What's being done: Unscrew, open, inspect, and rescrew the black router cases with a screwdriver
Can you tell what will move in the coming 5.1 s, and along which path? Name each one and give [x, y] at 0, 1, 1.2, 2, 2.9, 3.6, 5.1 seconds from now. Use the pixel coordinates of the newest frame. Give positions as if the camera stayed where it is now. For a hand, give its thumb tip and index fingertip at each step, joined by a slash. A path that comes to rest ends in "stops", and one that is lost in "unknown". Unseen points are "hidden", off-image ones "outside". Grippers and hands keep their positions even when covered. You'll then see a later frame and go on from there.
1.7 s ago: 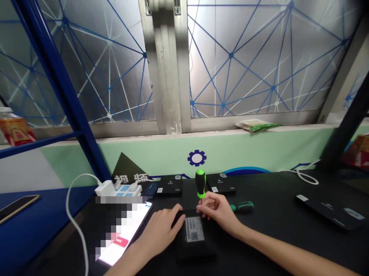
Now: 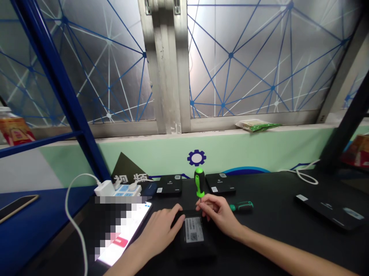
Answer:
large lime-green and black screwdriver: [200, 188] [219, 182] [220, 184] [206, 191] stops
left hand: [183, 215]/[182, 215] [181, 222]/[168, 228] [176, 222]/[165, 231] [184, 215]/[185, 205] stops
right hand: [200, 204]/[198, 207] [211, 194]/[207, 200] [212, 194]/[207, 202] [203, 202]/[200, 211] [199, 205]/[204, 208] [201, 204]/[201, 208] [198, 211]/[200, 213]

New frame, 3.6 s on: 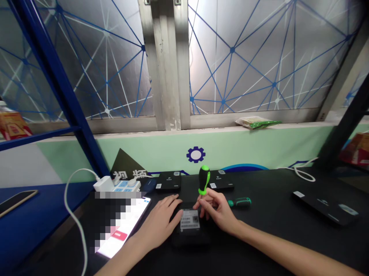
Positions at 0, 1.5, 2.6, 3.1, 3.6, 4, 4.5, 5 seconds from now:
right hand: [199, 200]/[199, 203] [196, 206]/[198, 208] [196, 203]/[200, 208] [196, 203]/[198, 208] [196, 204]/[200, 206] [198, 201]/[198, 206] [196, 204]/[200, 205] [195, 206]/[196, 210]

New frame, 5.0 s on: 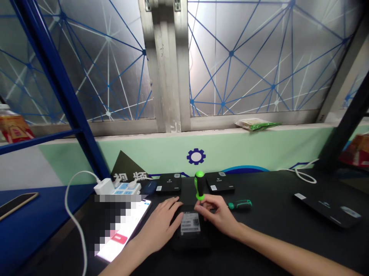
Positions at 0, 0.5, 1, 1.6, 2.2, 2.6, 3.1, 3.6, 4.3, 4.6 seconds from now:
large lime-green and black screwdriver: [200, 191] [201, 189] [201, 188] [201, 188] [202, 186] [203, 187] [213, 176] [221, 185] [220, 202] [222, 212]
right hand: [196, 208]/[197, 212] [195, 208]/[201, 209] [199, 203]/[196, 212] [196, 206]/[202, 209] [200, 202]/[195, 211] [198, 203]/[201, 207] [212, 185]/[215, 199] [220, 189]/[211, 193] [211, 200]/[211, 190] [213, 196]/[210, 191]

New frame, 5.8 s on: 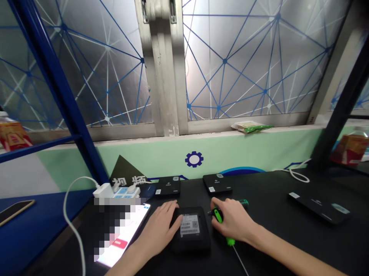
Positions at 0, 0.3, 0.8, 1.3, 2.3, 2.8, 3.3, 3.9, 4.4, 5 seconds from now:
large lime-green and black screwdriver: [224, 230] [224, 230] [219, 233] [219, 233] [226, 216] stops
small dark green and black screwdriver: [243, 202] [243, 202] [225, 209] [220, 197] [225, 194] [223, 190] [230, 189] [229, 199] [223, 198] [224, 192]
left hand: [182, 216]/[181, 208] [182, 216]/[181, 208] [182, 215]/[181, 208] [182, 213]/[178, 211] [187, 222]/[182, 211] [184, 219]/[181, 217] [182, 213]/[184, 210] [186, 219]/[191, 208] [190, 229]/[190, 208] [194, 254]/[193, 206]
right hand: [215, 217]/[215, 212] [213, 206]/[215, 210] [228, 212]/[223, 210] [219, 196]/[219, 201] [221, 206]/[221, 203] [221, 189]/[223, 201] [227, 184]/[230, 202] [228, 182]/[221, 192] [224, 188]/[216, 188] [222, 187]/[218, 181]

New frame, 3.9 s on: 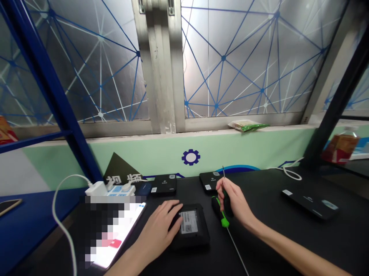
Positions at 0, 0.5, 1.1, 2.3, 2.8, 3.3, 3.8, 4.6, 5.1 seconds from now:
small dark green and black screwdriver: [226, 198] [222, 196] [221, 189] [223, 189] [230, 189] [221, 183] [202, 172] [198, 174] [199, 176]
left hand: [181, 218]/[186, 206] [185, 227]/[186, 206] [189, 252]/[188, 205] [181, 215]/[188, 208] [166, 197]/[165, 208] [181, 215]/[166, 225] [180, 217]/[167, 230] [179, 219]/[169, 230] [188, 228]/[187, 208]
right hand: [224, 180]/[217, 190] [220, 186]/[213, 186] [219, 185]/[214, 180] [218, 194]/[218, 191] [222, 185]/[221, 191] [214, 172]/[218, 183] [200, 158]/[201, 170] [195, 160]/[196, 174] [195, 162]/[197, 176]

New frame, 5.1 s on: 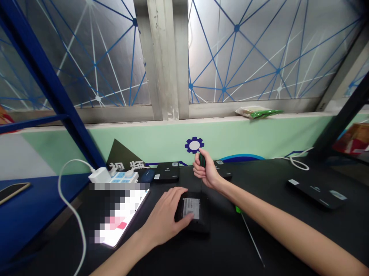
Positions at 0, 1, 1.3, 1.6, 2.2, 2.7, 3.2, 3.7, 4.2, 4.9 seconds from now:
left hand: [191, 213]/[189, 195] [194, 234]/[191, 191] [195, 234]/[191, 191] [195, 234]/[192, 192] [195, 234]/[192, 192] [196, 235]/[192, 192] [195, 242]/[192, 193] [195, 243]/[192, 192] [191, 239]/[192, 191] [193, 242]/[193, 192]
right hand: [199, 149]/[201, 163] [206, 146]/[207, 159] [205, 146]/[207, 159] [204, 147]/[206, 160] [202, 147]/[203, 162] [204, 147]/[206, 161] [202, 148]/[200, 159] [204, 154]/[203, 161] [200, 158]/[200, 165] [201, 156]/[201, 164]

